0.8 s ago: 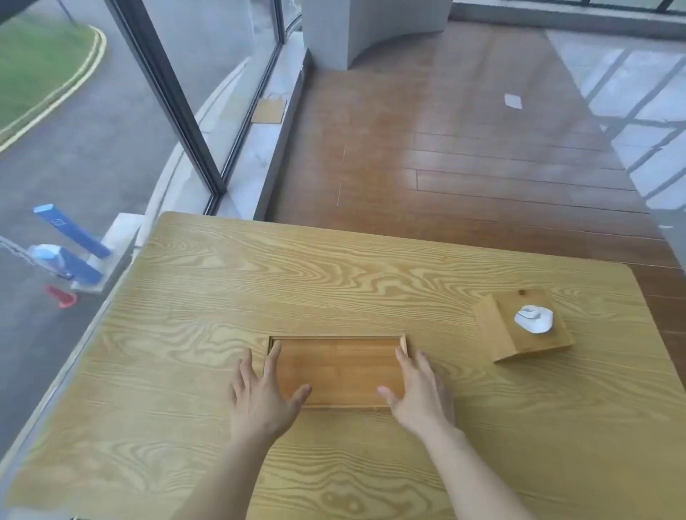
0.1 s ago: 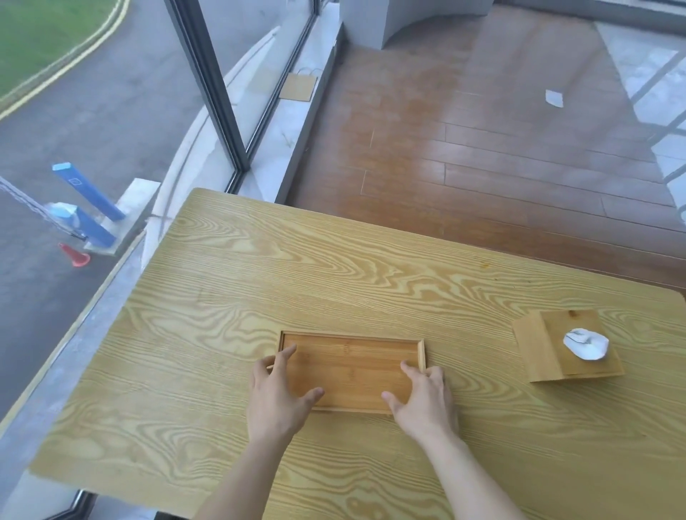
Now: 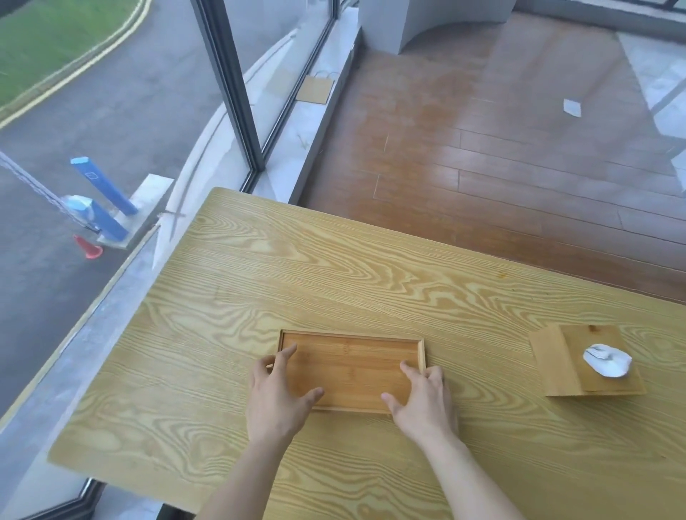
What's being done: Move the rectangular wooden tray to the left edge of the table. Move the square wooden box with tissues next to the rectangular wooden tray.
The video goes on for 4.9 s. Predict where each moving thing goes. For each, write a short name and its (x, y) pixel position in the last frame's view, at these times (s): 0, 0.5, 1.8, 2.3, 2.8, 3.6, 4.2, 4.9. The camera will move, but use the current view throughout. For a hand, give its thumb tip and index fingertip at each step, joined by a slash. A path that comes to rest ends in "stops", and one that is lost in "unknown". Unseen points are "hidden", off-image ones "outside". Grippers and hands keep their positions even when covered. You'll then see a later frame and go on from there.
rectangular wooden tray: (352, 372) (266, 352) (214, 327) (210, 324) (199, 325) (206, 323) stops
left hand: (319, 387)/(291, 342) (210, 380)/(174, 354) (171, 366)/(98, 333) (166, 367)/(81, 336) (161, 356)/(86, 317) (279, 318)/(240, 242) (549, 384)/(507, 293) (606, 374)/(544, 334)
right hand: (383, 391)/(405, 357) (268, 344)/(292, 311) (190, 344)/(193, 295) (184, 334)/(188, 293) (168, 327)/(183, 272) (308, 306)/(351, 260) (599, 375)/(633, 336) (629, 363)/(618, 357)

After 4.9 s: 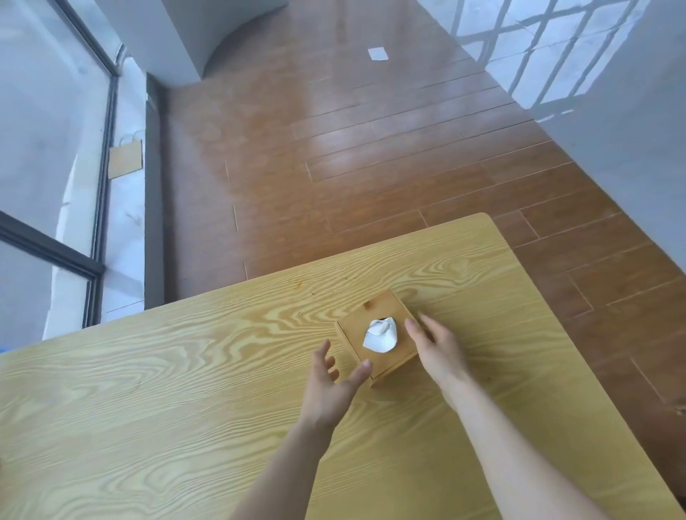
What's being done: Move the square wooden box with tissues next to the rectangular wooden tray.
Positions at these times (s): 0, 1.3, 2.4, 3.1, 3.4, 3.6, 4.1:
square wooden tissue box: (378, 337) (195, 369) outside outside outside stops
left hand: (370, 359)/(328, 336) (187, 401)/(163, 371) outside outside outside stops
right hand: (405, 322)/(410, 313) (228, 375)/(227, 363) outside outside outside stops

